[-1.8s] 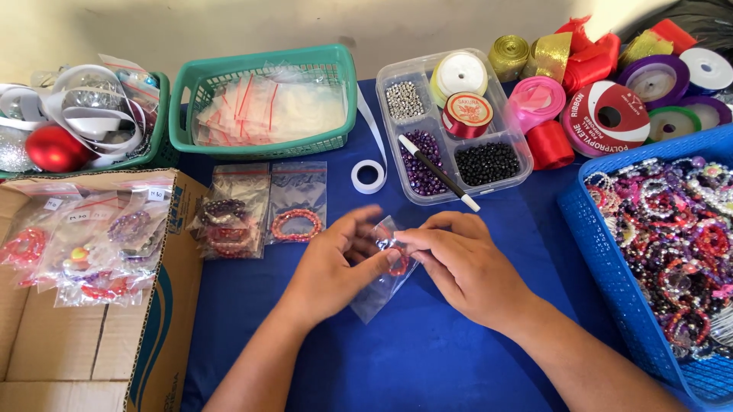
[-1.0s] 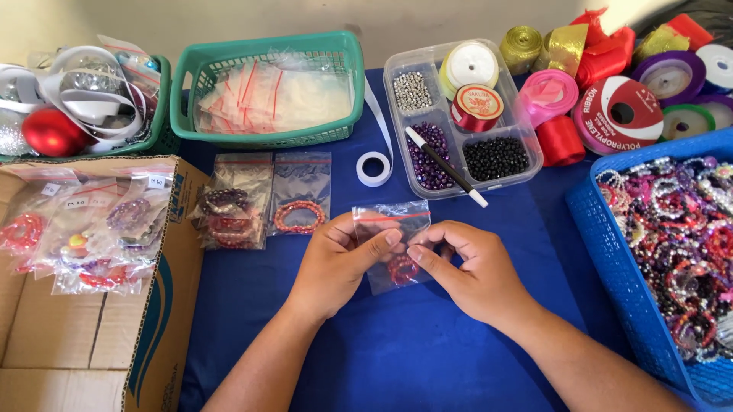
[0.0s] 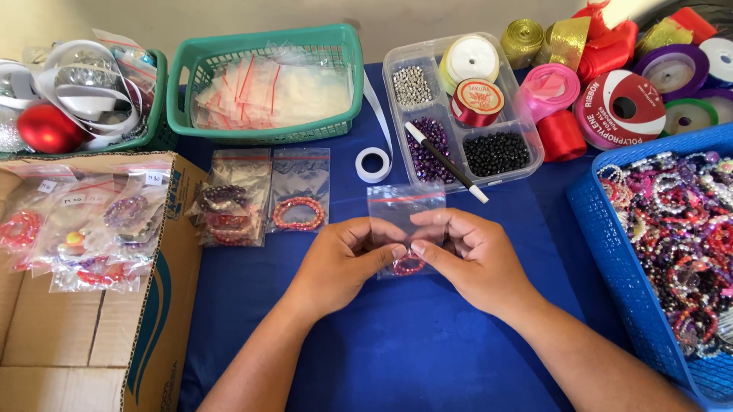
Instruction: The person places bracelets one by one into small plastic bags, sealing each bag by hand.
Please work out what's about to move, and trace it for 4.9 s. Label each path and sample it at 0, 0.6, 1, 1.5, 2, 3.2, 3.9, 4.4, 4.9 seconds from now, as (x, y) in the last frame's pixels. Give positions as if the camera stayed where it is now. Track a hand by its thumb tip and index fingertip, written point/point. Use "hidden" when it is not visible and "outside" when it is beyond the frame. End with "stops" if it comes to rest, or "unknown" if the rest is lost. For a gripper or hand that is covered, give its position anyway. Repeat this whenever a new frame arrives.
clear zip bag with red bracelet: (407, 231) (385, 244) (390, 243) (394, 249) (394, 251) (386, 254) stops
left hand: (399, 251)/(402, 240) (391, 240)/(335, 178) (386, 252)/(391, 239) (392, 272)/(393, 240) (389, 276)/(385, 225) (384, 278)/(364, 217) (382, 275)/(365, 212) stops
right hand: (421, 246)/(413, 222) (414, 261)/(415, 209) (417, 254)/(401, 242) (403, 265)/(398, 237) (405, 271)/(399, 230) (393, 270)/(388, 217) (388, 263)/(386, 215) (375, 263)/(376, 215) (392, 254)/(392, 214)

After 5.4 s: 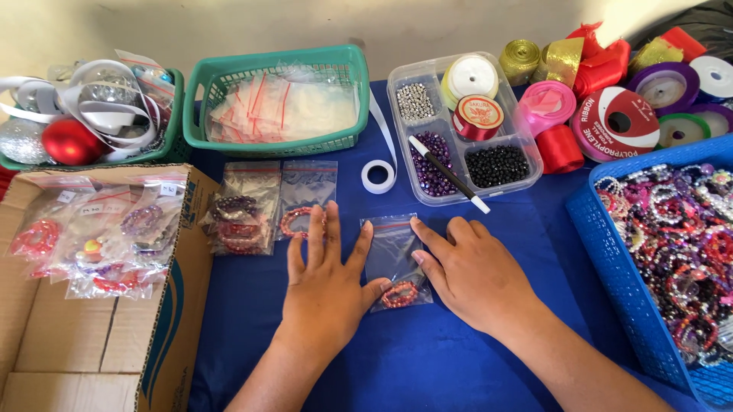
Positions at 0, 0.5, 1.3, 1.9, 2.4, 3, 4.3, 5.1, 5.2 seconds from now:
clear zip bag with red bracelet: (395, 262) (397, 263) (391, 266) (325, 219) (319, 202) (316, 194) (307, 199) stops
left hand: (386, 283)/(369, 222) (387, 283)/(366, 221) (377, 259)/(364, 255) (299, 206)/(277, 168) (358, 240)/(329, 208) (338, 230)/(316, 201) (417, 277)/(420, 242) (480, 316)/(502, 296) (508, 321)/(531, 300)
right hand: (417, 259)/(416, 223) (415, 264)/(413, 220) (410, 281)/(409, 223) (403, 290)/(415, 215) (405, 294)/(418, 218) (406, 294)/(419, 220) (417, 292)/(426, 220) (680, 259)/(672, 243) (700, 255)/(691, 239)

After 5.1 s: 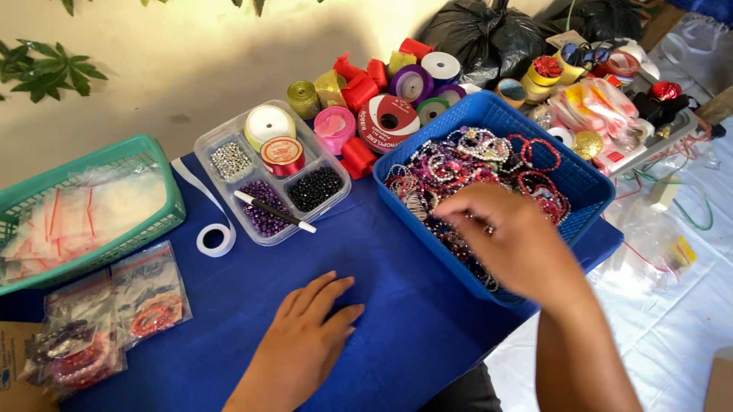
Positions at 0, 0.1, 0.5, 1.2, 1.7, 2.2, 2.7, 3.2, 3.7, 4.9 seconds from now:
dark beaded bracelet: hidden hidden hidden (349, 238) (268, 293) (262, 296) (265, 290) (266, 293) (269, 286) (270, 295)
left hand: (348, 335)/(358, 308) (367, 329)/(378, 301) (416, 259)/(414, 228) (322, 278)/(314, 242) (242, 305)/(251, 293) (230, 296)/(249, 298) (242, 314)/(240, 271) (253, 318)/(252, 300) (235, 304)/(240, 291) (233, 305)/(201, 280)
right hand: (447, 225)/(437, 215) (468, 212)/(459, 202) (437, 227)/(430, 204) (391, 244)/(381, 246) (287, 280)/(286, 270) (281, 303)/(271, 285) (288, 289)/(278, 278) (287, 288)/(277, 277) (289, 285)/(280, 276) (286, 285)/(274, 268)

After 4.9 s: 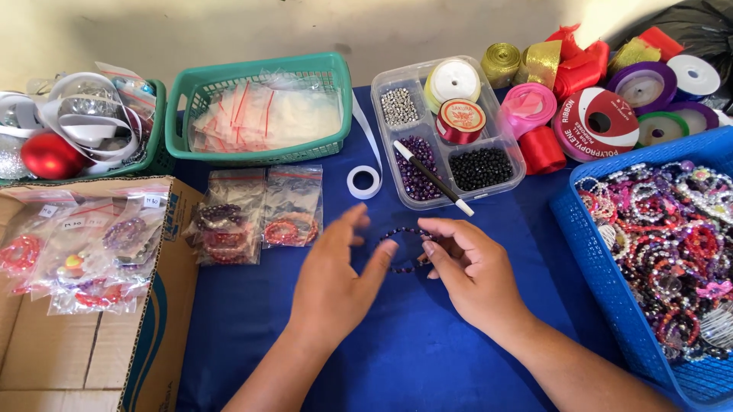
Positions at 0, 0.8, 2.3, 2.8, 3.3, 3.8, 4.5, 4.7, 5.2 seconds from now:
dark beaded bracelet: (408, 250) (398, 240) (411, 269) (408, 257) (407, 257) (399, 250) (397, 250) (392, 252) (386, 253)
left hand: (385, 246)/(361, 210) (375, 241)/(383, 230) (422, 281)/(409, 259) (417, 265)/(400, 263) (400, 260)/(394, 264) (400, 254)/(373, 254) (374, 242)/(370, 241) (344, 228)/(337, 229) (314, 223)/(296, 200)
right hand: (427, 247)/(420, 225) (415, 264)/(417, 241) (424, 254)/(417, 255) (432, 253)/(416, 256) (415, 265)/(415, 249) (413, 258)/(408, 239) (405, 266)/(399, 244) (378, 271)/(373, 246) (286, 115)/(262, 106)

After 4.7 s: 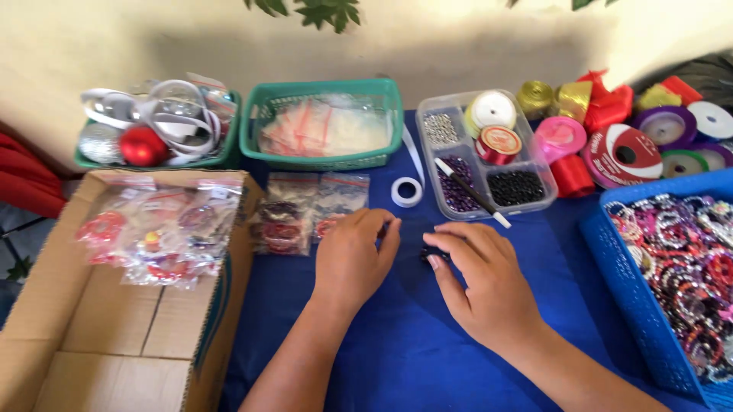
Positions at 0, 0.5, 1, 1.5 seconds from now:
empty clear zip bag: hidden hidden (324, 125) (361, 129)
left hand: (396, 225)/(389, 225) (367, 218)/(353, 196) (367, 218)/(353, 196) (370, 203)/(317, 166)
right hand: (432, 263)/(429, 239) (344, 122)/(323, 113) (340, 133)/(332, 125) (383, 137)/(389, 128)

